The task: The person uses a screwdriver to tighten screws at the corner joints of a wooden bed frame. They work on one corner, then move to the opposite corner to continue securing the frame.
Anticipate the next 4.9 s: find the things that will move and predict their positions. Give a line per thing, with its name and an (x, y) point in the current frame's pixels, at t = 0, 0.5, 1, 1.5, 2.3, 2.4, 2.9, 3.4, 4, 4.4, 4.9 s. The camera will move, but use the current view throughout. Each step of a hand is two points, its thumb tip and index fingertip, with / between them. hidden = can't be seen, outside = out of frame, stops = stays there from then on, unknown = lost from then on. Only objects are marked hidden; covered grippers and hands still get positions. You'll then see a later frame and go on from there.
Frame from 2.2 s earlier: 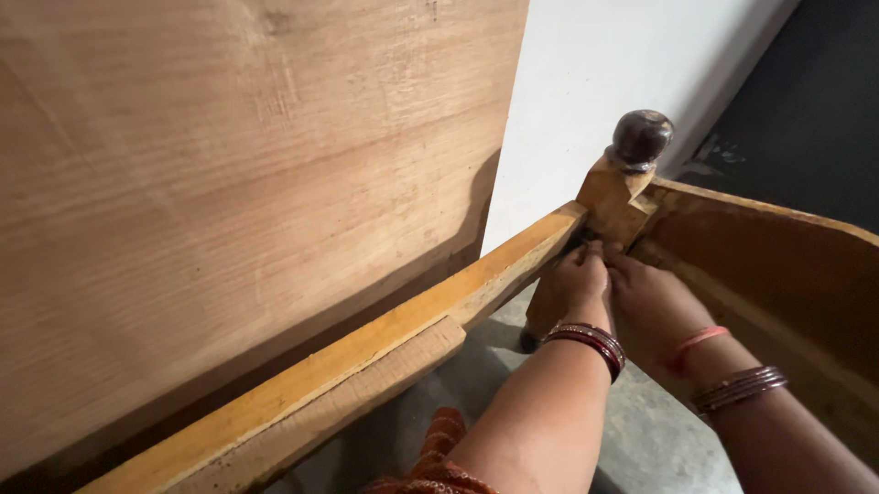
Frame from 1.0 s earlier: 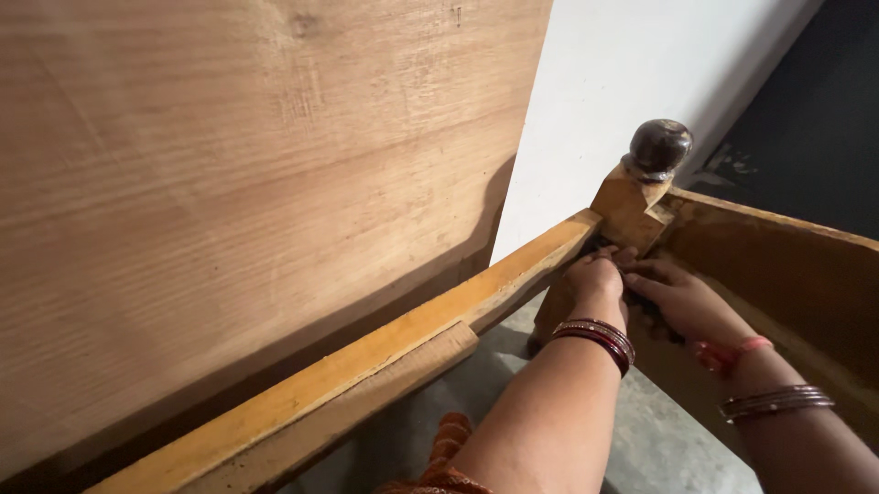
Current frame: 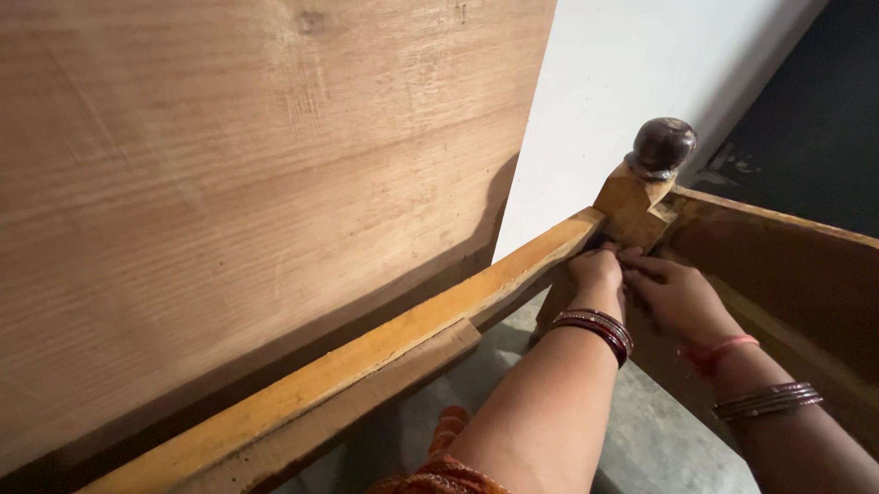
dark-handled screwdriver: (626, 272) (621, 275) (627, 272) (630, 278) (645, 289) (643, 287) (650, 287) (654, 288) (661, 289) stops
left hand: (612, 245)/(624, 246) (612, 243)/(616, 244) (618, 243)/(618, 245) (619, 248)/(624, 246) (622, 260)/(631, 256) (621, 261)/(627, 255) (622, 252)/(635, 249) (620, 257)/(630, 251) stops
right hand: (630, 273)/(623, 264) (629, 287)/(625, 265) (639, 273)/(625, 270) (633, 296)/(631, 277) (636, 296)/(631, 279) (632, 294)/(632, 276) (635, 291)/(637, 271) (636, 292)/(639, 277) (643, 293)/(646, 275) stops

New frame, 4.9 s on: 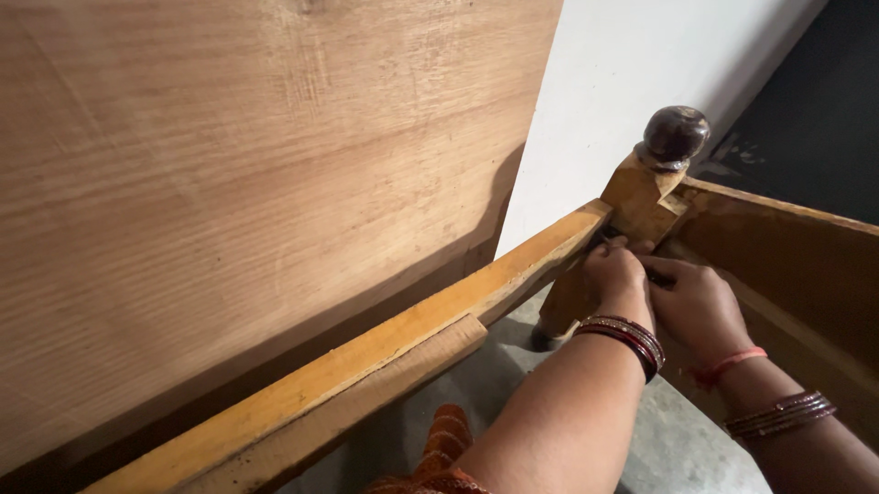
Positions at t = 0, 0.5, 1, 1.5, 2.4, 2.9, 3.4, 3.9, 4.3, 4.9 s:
dark-handled screwdriver: (654, 274) (653, 277) (657, 279) (654, 280) (638, 267) (643, 264) (636, 264) (638, 260) (629, 276) (650, 276)
left hand: (617, 248)/(625, 239) (623, 249)/(629, 240) (624, 246)/(630, 238) (615, 238)/(635, 250) (616, 227)/(628, 238) (620, 230)/(631, 244) (609, 226)/(618, 233) (608, 229)/(621, 237) (616, 233)/(612, 243) (628, 240)/(619, 251)
right hand: (638, 283)/(641, 264) (640, 280)/(643, 262) (641, 282)/(641, 261) (645, 287)/(642, 261) (634, 267)/(628, 252) (644, 258)/(638, 260) (629, 264)/(628, 262) (629, 264)/(632, 253) (628, 293)/(623, 269) (644, 282)/(641, 270)

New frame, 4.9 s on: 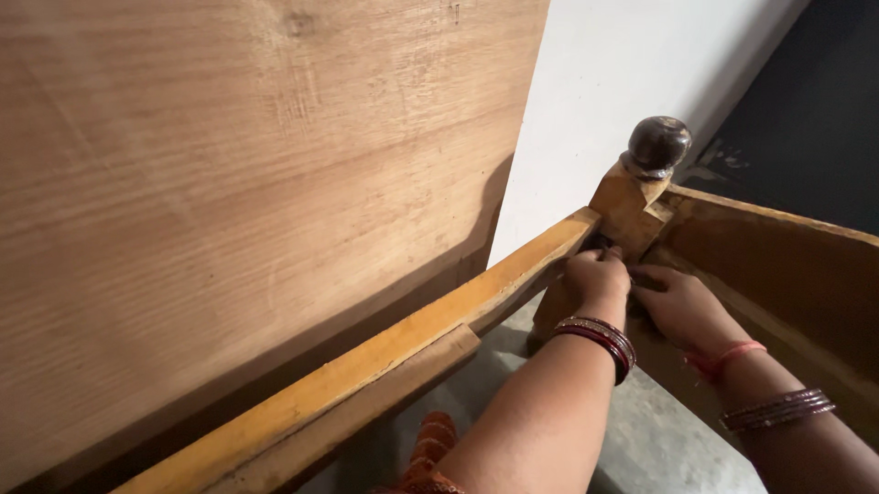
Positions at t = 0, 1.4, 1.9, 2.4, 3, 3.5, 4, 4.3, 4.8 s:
dark-handled screwdriver: (639, 280) (623, 278) (622, 283) (606, 269) (616, 271) (606, 273) (619, 279) stops
right hand: (632, 286)/(629, 274) (632, 297)/(622, 265) (617, 284)/(611, 271) (617, 290)/(611, 253) (621, 273)/(614, 262) (610, 291)/(609, 268) (616, 279)/(615, 268) (625, 285)/(618, 263) (618, 287)/(615, 266)

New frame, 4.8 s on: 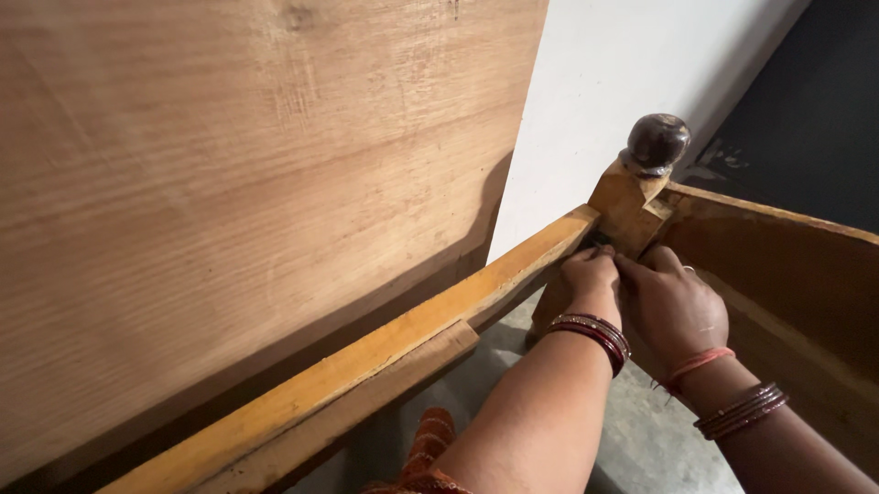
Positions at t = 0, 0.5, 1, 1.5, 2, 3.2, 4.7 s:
right hand: (619, 286)/(616, 265) (629, 272)/(623, 257) (622, 271)/(613, 260) (630, 278)/(628, 266) (635, 273)/(626, 259) (641, 285)/(633, 270) (638, 275)/(628, 272)

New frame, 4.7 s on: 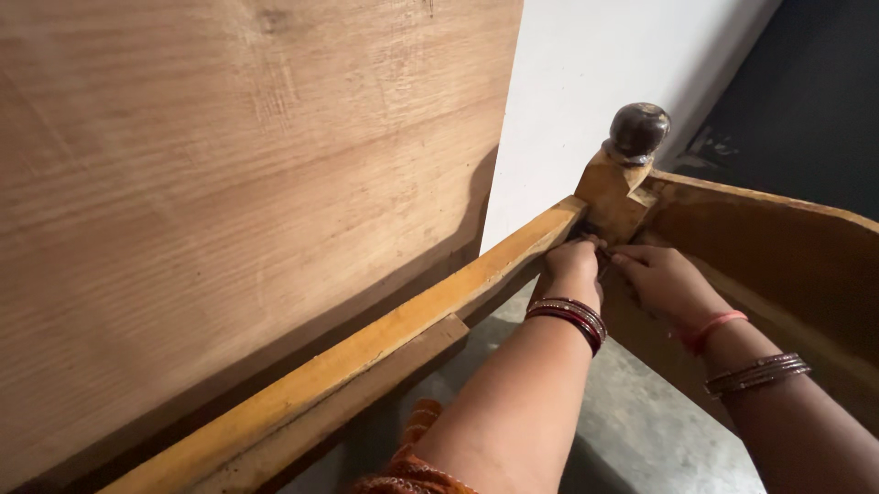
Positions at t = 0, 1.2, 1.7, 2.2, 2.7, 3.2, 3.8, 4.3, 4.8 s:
dark-handled screwdriver: (606, 255) (596, 257) (604, 270) (612, 273) (604, 263) (616, 263) (614, 267) (612, 270) (600, 266)
right hand: (623, 264)/(613, 262) (600, 267)/(599, 253) (601, 283)/(598, 272) (609, 283)/(606, 267) (613, 278)/(609, 264) (622, 272)/(618, 262) (618, 278)/(614, 263) stops

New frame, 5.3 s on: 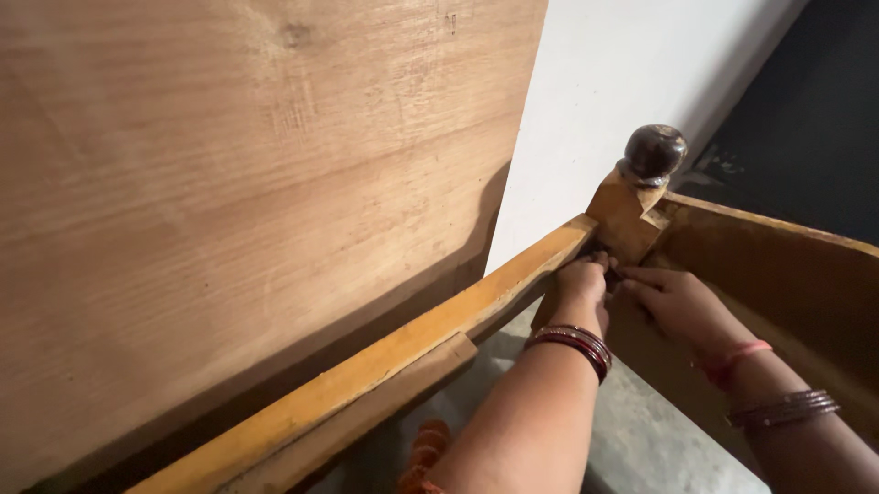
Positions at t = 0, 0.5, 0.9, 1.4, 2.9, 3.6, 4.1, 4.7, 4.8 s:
right hand: (628, 288)/(617, 277) (621, 287)/(613, 271) (624, 292)/(614, 273) (618, 307)/(617, 283) (628, 292)/(623, 276) (636, 292)/(627, 274) (639, 293)/(625, 261) (639, 289)/(624, 258) (633, 291)/(623, 274)

